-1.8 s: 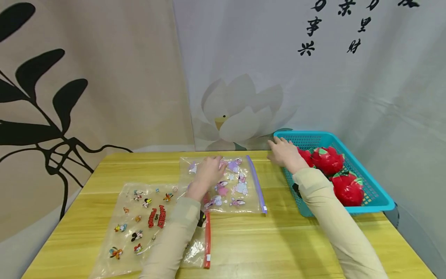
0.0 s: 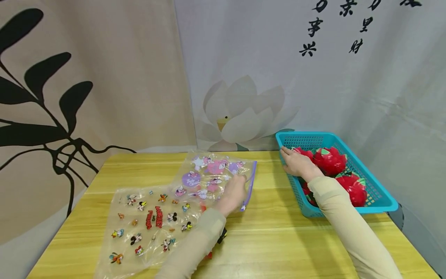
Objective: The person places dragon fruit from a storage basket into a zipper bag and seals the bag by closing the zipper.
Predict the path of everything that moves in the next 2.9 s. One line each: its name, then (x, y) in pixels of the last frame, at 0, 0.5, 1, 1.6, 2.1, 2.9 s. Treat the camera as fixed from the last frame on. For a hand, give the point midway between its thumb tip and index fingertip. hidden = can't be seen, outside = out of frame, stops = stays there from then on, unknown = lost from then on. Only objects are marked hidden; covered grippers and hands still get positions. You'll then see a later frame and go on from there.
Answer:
clear bag with purple zipper: (216, 179) (211, 175) (210, 172) (208, 170) (207, 172) (211, 169)
left hand: (239, 186) (233, 173) (226, 169) (226, 169) (225, 183) (204, 172)
right hand: (277, 158) (277, 159) (259, 163) (240, 168) (240, 166) (239, 173)

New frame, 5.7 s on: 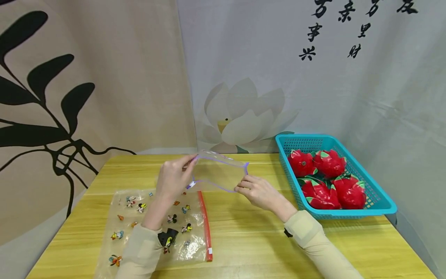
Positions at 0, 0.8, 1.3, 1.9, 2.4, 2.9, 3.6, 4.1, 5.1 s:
red dragon fruit: (301, 164) (301, 164) (301, 164) (301, 164) (300, 163) (299, 164) (299, 161) (302, 158) (292, 153)
left hand: (193, 158) (196, 160) (199, 161) (201, 163) (201, 163) (201, 163) (200, 163) (199, 163) (194, 162)

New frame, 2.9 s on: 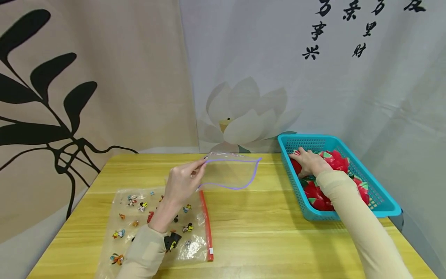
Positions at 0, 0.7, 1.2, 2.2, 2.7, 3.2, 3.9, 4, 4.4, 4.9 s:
clear bag with purple zipper: (225, 171) (224, 171) (224, 170) (223, 170) (223, 167) (220, 167) (213, 166) (213, 166) (210, 167) (210, 169)
red dragon fruit: (302, 164) (302, 162) (304, 158) (295, 154) (286, 161) (277, 170) (258, 182) (254, 181) (245, 180) (240, 179)
left hand: (202, 163) (201, 163) (200, 162) (196, 162) (197, 159) (197, 156) (197, 156) (197, 156) (198, 156) (200, 160)
right hand: (290, 166) (293, 164) (297, 159) (288, 158) (282, 168) (275, 179) (254, 189) (251, 189) (241, 188) (237, 183)

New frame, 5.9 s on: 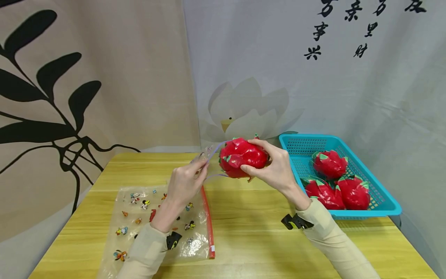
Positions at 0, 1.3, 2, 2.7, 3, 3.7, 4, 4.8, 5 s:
clear bag with purple zipper: (212, 161) (208, 171) (206, 177) (208, 174) (211, 172) (209, 172) (209, 172) (212, 172) (213, 172)
red dragon fruit: (243, 158) (232, 172) (226, 172) (228, 170) (230, 167) (229, 174) (228, 176) stops
right hand: (241, 154) (229, 176) (221, 178) (222, 175) (226, 167) (222, 181) (222, 182) stops

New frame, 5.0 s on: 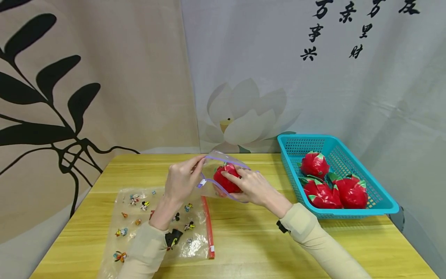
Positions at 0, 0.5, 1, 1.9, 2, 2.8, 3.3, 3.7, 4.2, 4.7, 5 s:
clear bag with purple zipper: (210, 172) (211, 178) (213, 180) stops
red dragon fruit: (228, 178) (223, 184) (223, 185) (221, 179) (221, 179) (221, 174) (221, 175) (220, 173) stops
right hand: (222, 184) (219, 191) (221, 192) (221, 189) (221, 190) (215, 181) (218, 187) (212, 183) (209, 179) (212, 180) (214, 185)

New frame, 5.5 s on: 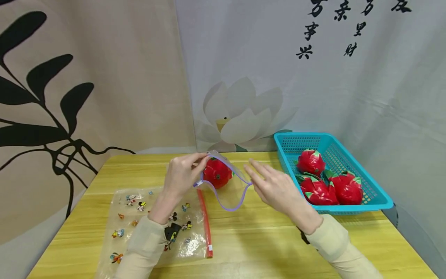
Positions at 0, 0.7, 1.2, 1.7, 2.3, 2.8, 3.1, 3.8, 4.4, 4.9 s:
red dragon fruit: (311, 162) (311, 162) (310, 162) (309, 161) (310, 160) (308, 151) (308, 148) (297, 145) (282, 154) (276, 164)
right hand: (245, 174) (298, 152) (300, 157) (299, 159) (299, 158) (298, 149) (299, 147) (288, 144) (273, 156) (265, 167)

